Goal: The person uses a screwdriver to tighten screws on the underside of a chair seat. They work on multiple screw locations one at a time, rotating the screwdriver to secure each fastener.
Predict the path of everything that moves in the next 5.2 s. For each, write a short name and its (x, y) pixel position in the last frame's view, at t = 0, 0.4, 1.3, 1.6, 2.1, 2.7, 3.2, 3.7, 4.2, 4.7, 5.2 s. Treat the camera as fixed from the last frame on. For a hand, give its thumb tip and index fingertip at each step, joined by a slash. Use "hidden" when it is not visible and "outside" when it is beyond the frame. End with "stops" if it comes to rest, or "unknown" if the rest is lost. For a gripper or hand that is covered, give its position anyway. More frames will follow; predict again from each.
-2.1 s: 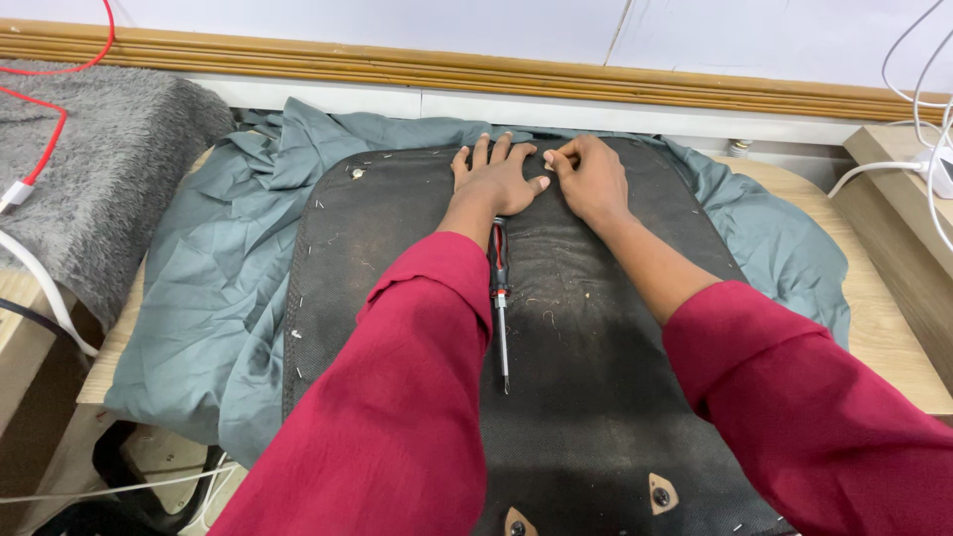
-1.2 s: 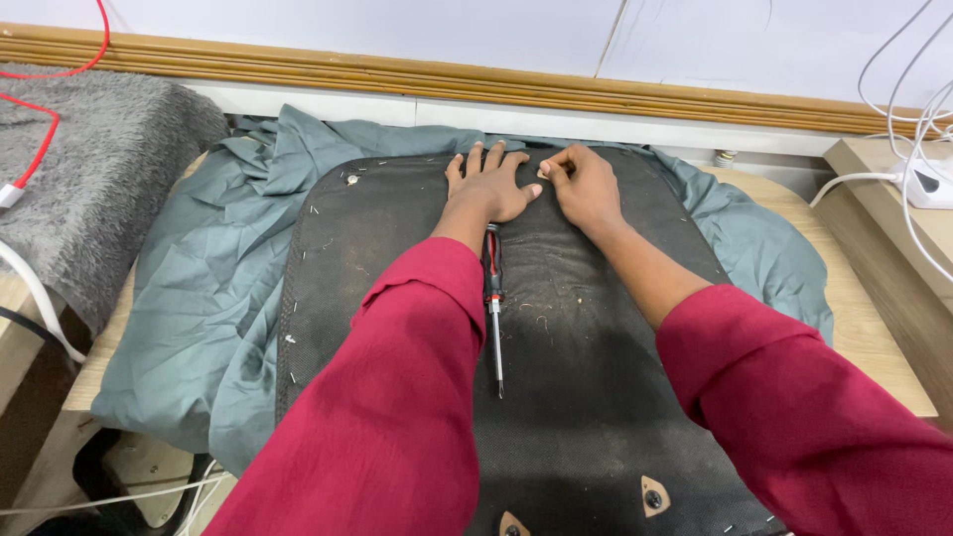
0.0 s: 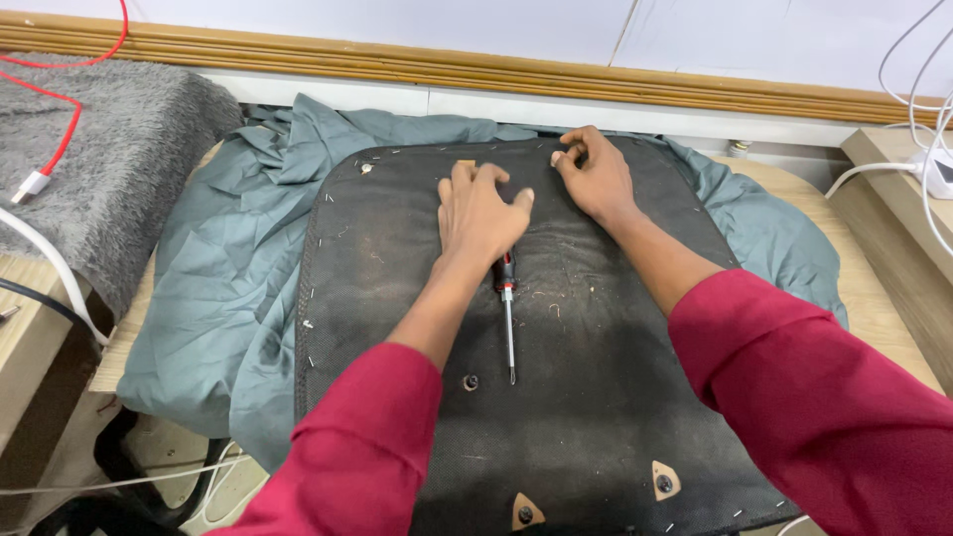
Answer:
red and black screwdriver: (506, 289) (513, 219) (565, 207) (632, 138) (630, 72) (617, 84) (614, 81) (605, 72) (599, 74) (597, 77) (588, 79)
left hand: (520, 198)/(502, 184) (531, 145)/(523, 141) (540, 142)/(546, 138) (570, 165)/(564, 147) (565, 153)/(558, 150) (564, 153)/(558, 152) (564, 150)/(561, 150) (563, 156)/(557, 150) stops
right hand: (554, 157)/(565, 151) (557, 157)/(567, 155) (570, 182)/(597, 130) (645, 119)/(703, 60) (646, 55)/outside (620, 69)/outside (618, 63)/outside (604, 70)/outside (599, 77)/outside (595, 78)/outside (584, 76)/outside

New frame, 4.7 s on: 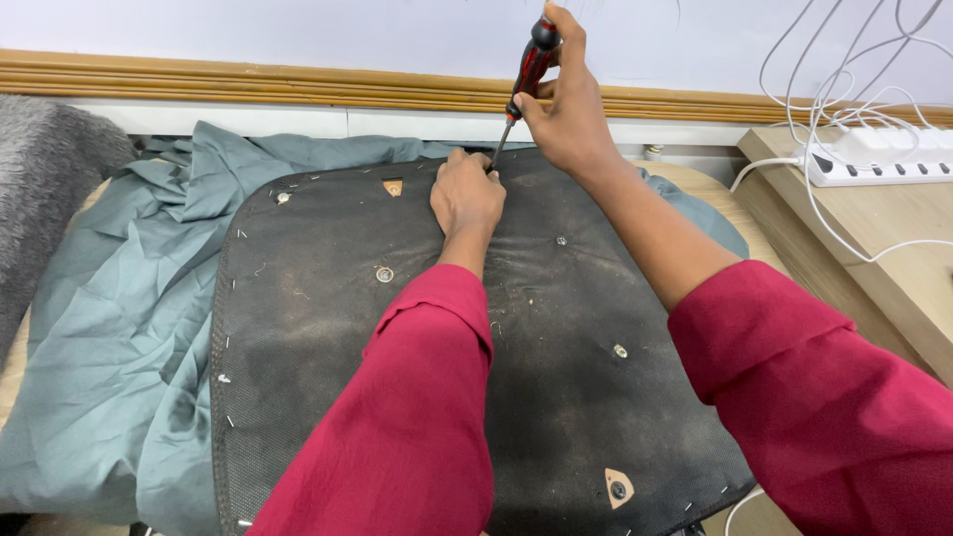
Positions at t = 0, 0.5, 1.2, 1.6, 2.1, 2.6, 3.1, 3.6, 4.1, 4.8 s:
right hand: (520, 96)/(555, 8) (509, 94)/(537, 13) (510, 88)/(540, 13) (509, 102)/(542, 13) (508, 98)/(543, 7) (522, 96)/(564, 14) (536, 103)/(581, 25) (524, 98)/(563, 21) (506, 93)/(541, 12) (511, 91)/(544, 8)

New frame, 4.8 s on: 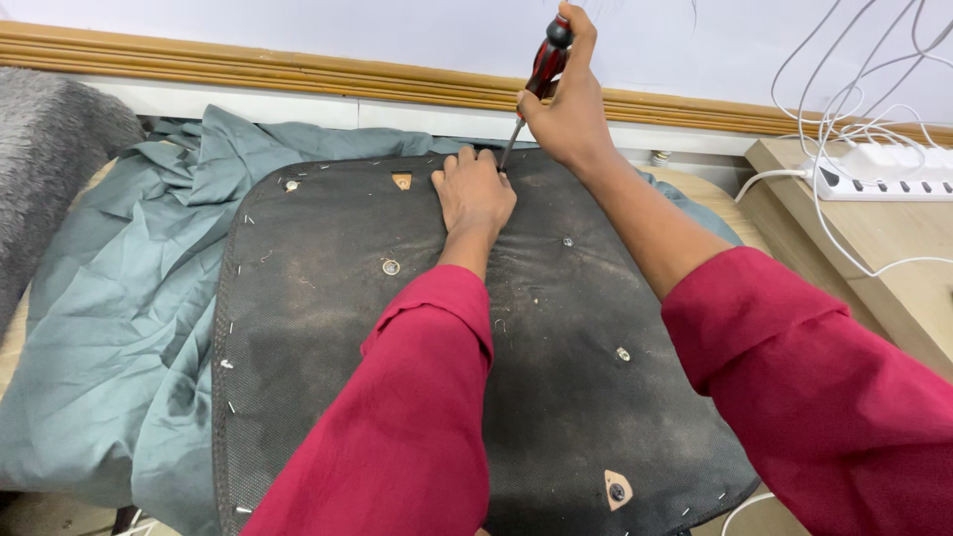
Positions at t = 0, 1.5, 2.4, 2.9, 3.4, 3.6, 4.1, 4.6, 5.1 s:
right hand: (528, 91)/(569, 9) (538, 91)/(570, 9) (530, 88)/(565, 9) (531, 93)/(575, 12) (522, 93)/(567, 14) (526, 95)/(573, 11) (541, 79)/(578, 14) (533, 78)/(550, 25) (526, 72)/(554, 8)

